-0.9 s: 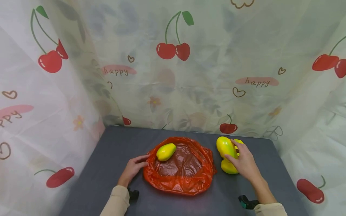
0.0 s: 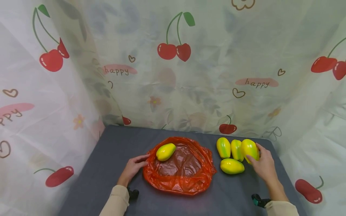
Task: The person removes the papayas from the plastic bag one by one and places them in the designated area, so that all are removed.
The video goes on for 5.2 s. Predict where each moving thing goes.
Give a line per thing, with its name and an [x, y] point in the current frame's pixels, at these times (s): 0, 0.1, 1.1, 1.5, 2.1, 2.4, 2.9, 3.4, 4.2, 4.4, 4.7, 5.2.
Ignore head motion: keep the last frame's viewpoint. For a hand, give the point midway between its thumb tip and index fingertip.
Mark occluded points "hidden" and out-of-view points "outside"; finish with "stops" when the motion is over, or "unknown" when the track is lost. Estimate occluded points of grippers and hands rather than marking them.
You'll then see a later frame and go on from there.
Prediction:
yellow-green papaya: [250, 151] [251, 151] [254, 155] stops
right hand: [249, 148] [251, 148] [254, 152] [252, 153] [252, 149] [252, 146] [241, 141] [228, 137] [207, 142] [200, 145] [190, 149] unknown

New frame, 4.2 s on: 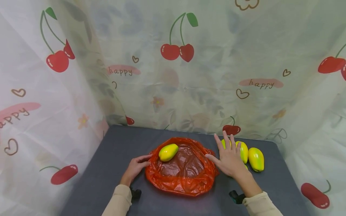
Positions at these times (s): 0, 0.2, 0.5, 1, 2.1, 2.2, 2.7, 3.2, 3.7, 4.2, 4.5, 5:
yellow-green papaya: [168, 152] [168, 152] [168, 152] [168, 152] [168, 152] [168, 152] [167, 153] [168, 154] [170, 156] [171, 159] [174, 157] [177, 157]
right hand: [209, 143] [203, 146] [193, 150] unknown

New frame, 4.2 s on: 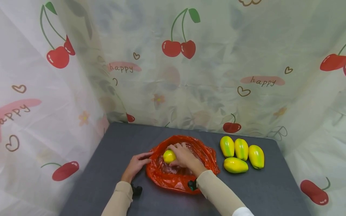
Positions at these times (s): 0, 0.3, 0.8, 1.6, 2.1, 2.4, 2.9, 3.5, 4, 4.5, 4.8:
yellow-green papaya: [172, 156] [174, 154] [177, 154] [185, 154] [200, 155] [208, 155] [220, 155] [237, 156] [249, 160] [257, 165] [259, 171]
right hand: [168, 155] [170, 153] [173, 152] [180, 152] [196, 152] [204, 152] [215, 152] [233, 152] [245, 156] [253, 161] [255, 166]

